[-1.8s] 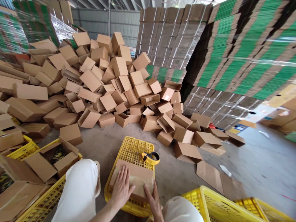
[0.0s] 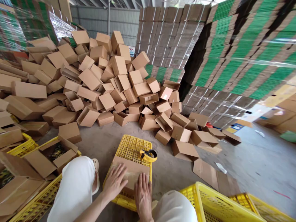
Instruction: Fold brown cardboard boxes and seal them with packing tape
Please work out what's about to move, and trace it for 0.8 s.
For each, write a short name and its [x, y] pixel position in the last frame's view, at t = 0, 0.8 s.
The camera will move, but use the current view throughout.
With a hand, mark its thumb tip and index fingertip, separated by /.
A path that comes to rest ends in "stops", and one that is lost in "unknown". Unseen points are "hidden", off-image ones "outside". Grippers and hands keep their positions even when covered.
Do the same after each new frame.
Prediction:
right hand: [137, 183]/[139, 174] [136, 172]/[140, 164]

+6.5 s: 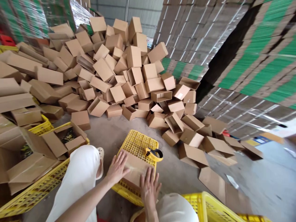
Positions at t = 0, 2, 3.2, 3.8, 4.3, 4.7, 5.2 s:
right hand: [144, 176]/[150, 168] [127, 180]/[134, 164] [148, 180]/[152, 172] [144, 181]/[153, 174] [149, 158]/[150, 156] [143, 156]/[143, 157] [146, 158]/[143, 156]

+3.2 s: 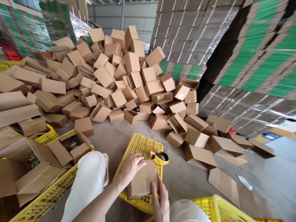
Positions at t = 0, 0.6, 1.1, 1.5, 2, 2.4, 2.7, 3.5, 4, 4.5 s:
left hand: [144, 161]/[144, 157] [139, 171]/[139, 157] [141, 164]/[143, 158] [140, 165]/[143, 156] [145, 158]/[147, 160] [144, 166]/[147, 156] [144, 174]/[149, 161] [144, 193]/[145, 179] stops
right hand: [153, 184]/[156, 175] [150, 186]/[157, 177] [152, 161]/[153, 159] [146, 160]/[146, 160] [149, 161]/[147, 160] [150, 163]/[146, 160] [150, 162]/[146, 163] [149, 162]/[144, 161] [142, 162]/[145, 160] [147, 159]/[145, 165]

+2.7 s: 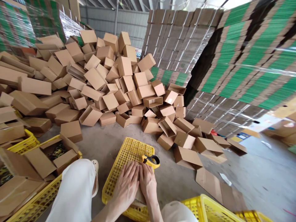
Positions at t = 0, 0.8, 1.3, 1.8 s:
left hand: [136, 179]/[140, 165] [135, 199]/[137, 184] stops
right hand: [142, 167]/[138, 167] [140, 166]/[136, 166] [134, 167]/[136, 165] [138, 163]/[137, 169]

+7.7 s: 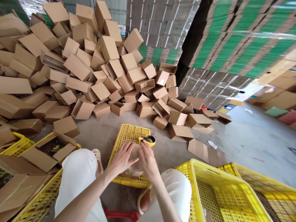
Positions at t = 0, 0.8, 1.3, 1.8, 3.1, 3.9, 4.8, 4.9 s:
left hand: [137, 157]/[135, 143] [135, 141]/[133, 144] [133, 146]/[133, 139] [130, 161]/[131, 145] [133, 165]/[136, 155] [134, 143]/[134, 146] [123, 157]/[121, 144] [121, 153]/[118, 142]

